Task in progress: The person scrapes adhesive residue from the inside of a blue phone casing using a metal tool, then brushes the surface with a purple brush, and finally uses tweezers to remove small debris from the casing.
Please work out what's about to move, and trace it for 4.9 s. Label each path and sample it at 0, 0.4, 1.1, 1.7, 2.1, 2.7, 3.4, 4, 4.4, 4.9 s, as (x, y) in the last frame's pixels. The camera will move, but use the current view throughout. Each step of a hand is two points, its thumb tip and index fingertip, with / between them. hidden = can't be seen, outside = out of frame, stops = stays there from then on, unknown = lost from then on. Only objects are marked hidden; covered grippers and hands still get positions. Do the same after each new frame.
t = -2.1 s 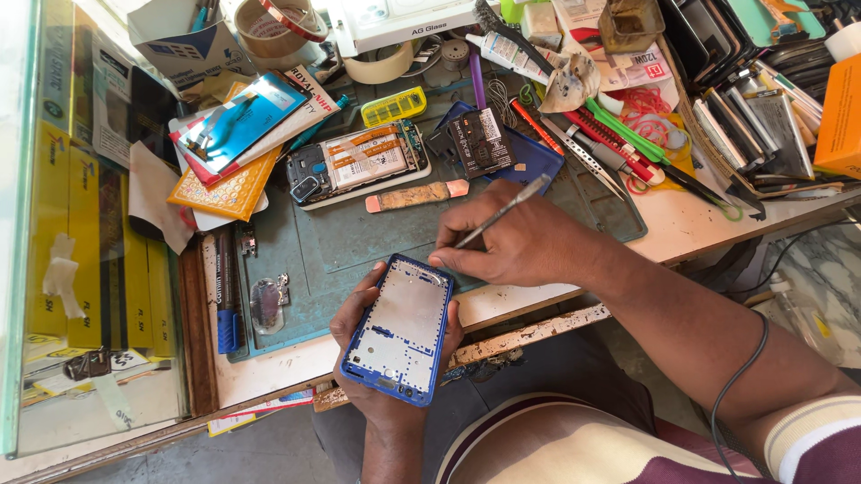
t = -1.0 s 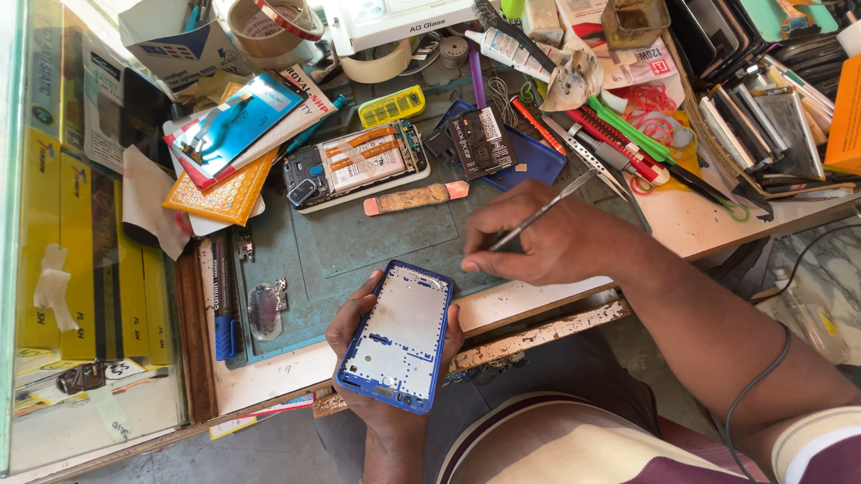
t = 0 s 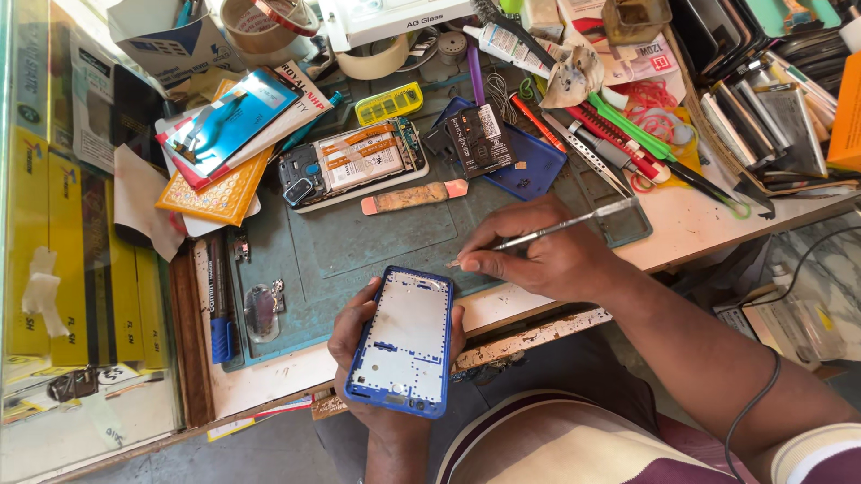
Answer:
thin metal scraper tool: (542, 233) (538, 253) (530, 284) (517, 267) (523, 256) (526, 264) (530, 259) (511, 260) (510, 251) (506, 283)
right hand: (467, 272)/(465, 260) (472, 284)/(466, 272) (465, 299)/(453, 284) (455, 296)/(447, 282) (466, 290)/(454, 280) (462, 291)/(457, 278) (459, 289)/(454, 276) (447, 290)/(441, 277) (445, 288)/(441, 274) (452, 284)/(419, 270)

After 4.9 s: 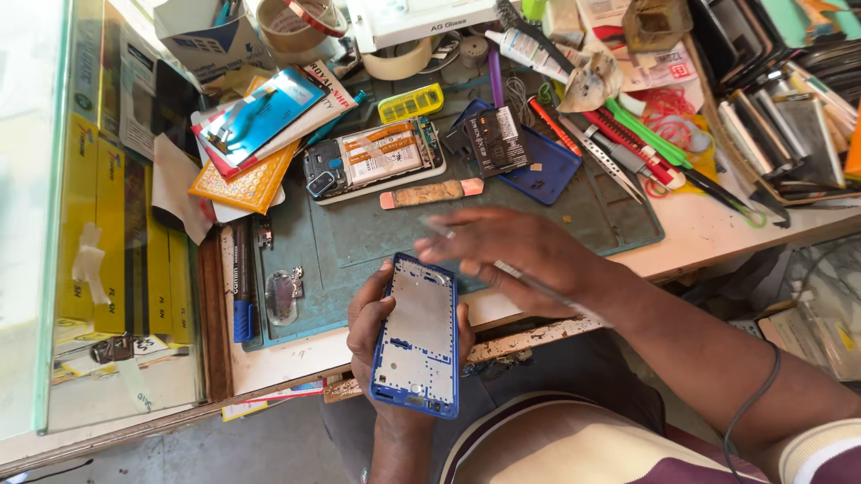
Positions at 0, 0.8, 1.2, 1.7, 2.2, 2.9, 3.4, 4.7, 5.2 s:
blue phone casing: (417, 335) (444, 380) (490, 392) (459, 341) (469, 334) (469, 335) (465, 323) (450, 309) (448, 309)
thin metal scraper tool: (518, 274) (566, 272) (568, 260) (562, 310) (584, 301) (619, 280) (633, 299) (606, 263) (573, 256)
left hand: (466, 309)/(390, 301) (493, 351)/(415, 365) (387, 378)/(388, 307) (420, 344)/(391, 295) (473, 376)/(392, 294) (474, 373)/(394, 287) (479, 355)/(390, 297) (457, 333)/(376, 280) (454, 332)/(375, 274)
right hand: (465, 274)/(434, 258) (477, 289)/(495, 263) (489, 289)/(509, 264) (496, 327)/(498, 295) (511, 308)/(516, 302) (543, 256)/(514, 245) (575, 281)/(569, 266) (546, 281)/(538, 268) (517, 278)/(519, 265)

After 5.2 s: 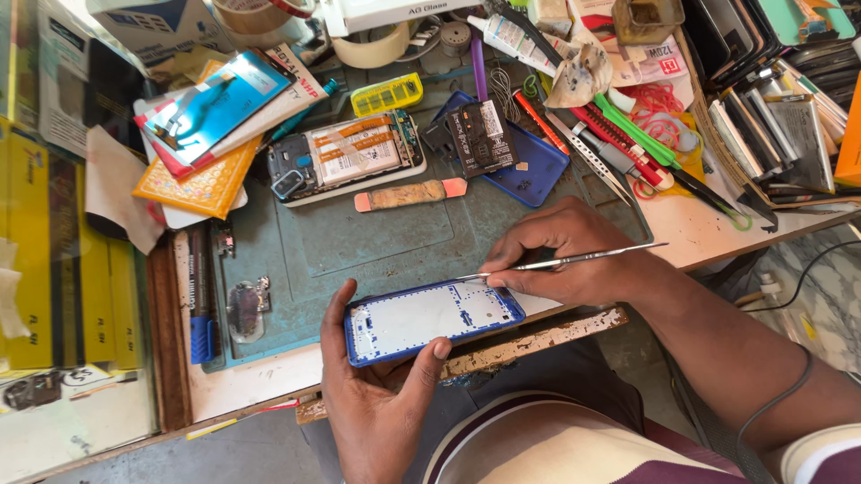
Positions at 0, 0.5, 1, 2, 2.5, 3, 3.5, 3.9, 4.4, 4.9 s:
thin metal scraper tool: (562, 261) (549, 248) (521, 248) (480, 255) (486, 251) (494, 269) (481, 273) (468, 279) (446, 276) (466, 263)
left hand: (440, 344)/(353, 282) (438, 345)/(349, 284) (438, 342)/(349, 281) (440, 347)/(337, 282) (439, 347)/(329, 285) (440, 350)/(329, 287) (441, 353)/(328, 288) (441, 354)/(323, 288) (437, 356)/(322, 291) (445, 361)/(317, 291)
right hand: (504, 284)/(507, 270) (491, 281)/(497, 269) (466, 286)/(465, 273) (416, 293)/(420, 283) (420, 298)/(431, 286) (433, 306)/(442, 292) (420, 307)/(418, 294) (406, 312)/(400, 296) (399, 316)/(394, 302) (408, 283)/(401, 274)

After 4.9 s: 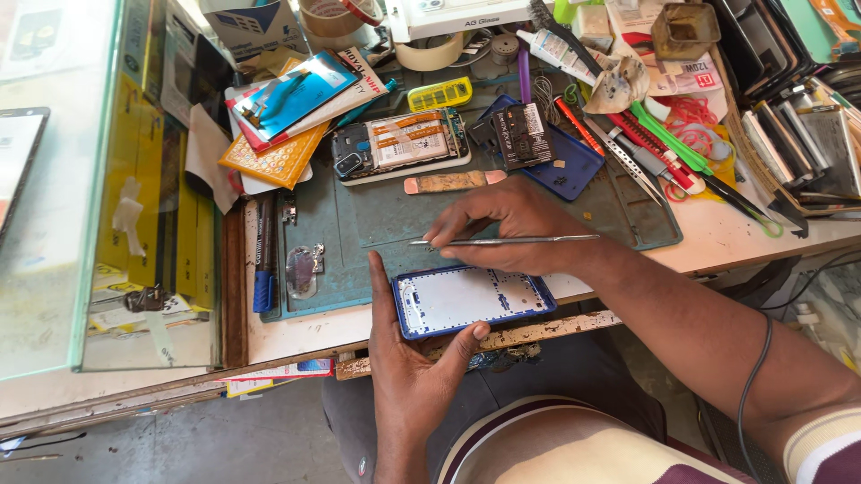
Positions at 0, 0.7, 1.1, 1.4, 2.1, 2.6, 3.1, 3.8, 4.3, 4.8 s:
blue phone casing: (472, 300) (473, 300) (471, 299) (473, 299) (472, 301) (473, 301) (466, 305) (492, 315) (495, 332) (479, 347)
thin metal scraper tool: (504, 241) (534, 229) (494, 244) (490, 246) (493, 255) (528, 237) (558, 221) stops
perforated metal tweezers: (624, 160) (624, 160) (624, 160) (624, 160) (624, 160) (624, 160) (624, 160) (719, 147) (647, 166) (633, 186)
left hand: (481, 324)/(369, 255) (485, 326)/(373, 253) (478, 325)/(375, 256) (476, 326)/(388, 259) (477, 325)/(389, 255) (483, 333)/(403, 259) (479, 335)/(390, 267) (503, 346)/(420, 276) (496, 355)/(408, 281) (455, 352)/(410, 286)
right hand: (451, 254)/(445, 245) (484, 247)/(473, 236) (439, 280)/(436, 270) (432, 279)/(431, 266) (430, 281)/(431, 267) (545, 211)/(572, 212) (631, 185)/(655, 167) (683, 199)/(689, 178) (643, 201)/(686, 208) (705, 152)/(706, 139)

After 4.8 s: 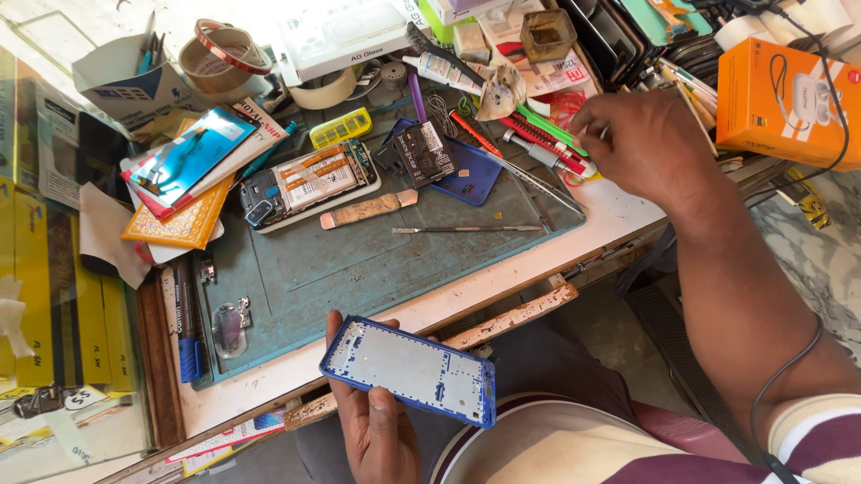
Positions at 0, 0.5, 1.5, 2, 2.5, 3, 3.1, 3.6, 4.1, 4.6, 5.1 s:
blue phone casing: (409, 371) (403, 377) (409, 390) (400, 393) (380, 401) (378, 408) (356, 407) (349, 400) (339, 381) (344, 372) (321, 380)
purple brush: (417, 98) (417, 98) (423, 100) (453, 67) (490, 69) (432, 303) (466, 352) (484, 376) (496, 397) (462, 451) (476, 388)
left hand: (379, 382)/(334, 326) (363, 384)/(330, 328) (374, 394)/(341, 338) (353, 398)/(331, 337) (320, 399)/(327, 329) (312, 402)/(330, 328) (295, 402)/(311, 327) (280, 394)/(302, 317) (270, 391)/(275, 315) (275, 398)/(274, 310) (260, 431)/(240, 325)
right hand: (582, 141)/(579, 129) (600, 107)/(595, 97) (411, 85)/(421, 76) (449, 62)/(452, 52) (504, 82)/(482, 67) (459, 308)/(444, 297) (483, 352)/(465, 350) (500, 379)/(485, 365) (512, 402)/(494, 383) (488, 442)/(475, 425) (482, 407)/(471, 384)

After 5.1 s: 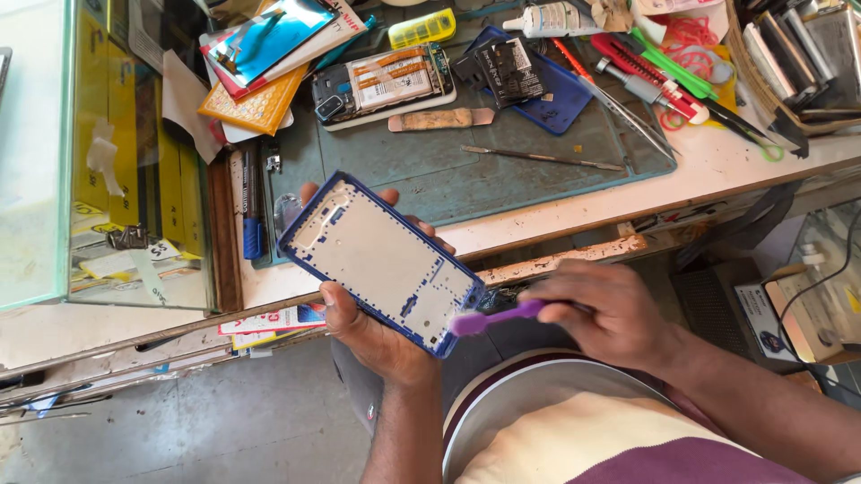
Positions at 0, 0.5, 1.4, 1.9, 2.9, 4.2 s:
blue phone casing: (383, 263) (385, 258) (408, 258) (496, 300) (495, 309) (390, 272)
purple brush: (527, 311) (513, 357) (526, 353) (528, 244) (547, 195) (583, 168)
left hand: (327, 291)/(309, 198) (332, 276)/(312, 202) (344, 254)/(330, 193) (436, 243)/(497, 202) (441, 255)/(486, 227) (322, 224)/(358, 167)
right hand: (533, 327)/(524, 305) (532, 355)/(520, 335) (546, 354)/(531, 333) (551, 247)/(553, 239) (568, 201)/(590, 184) (603, 175)/(614, 152)

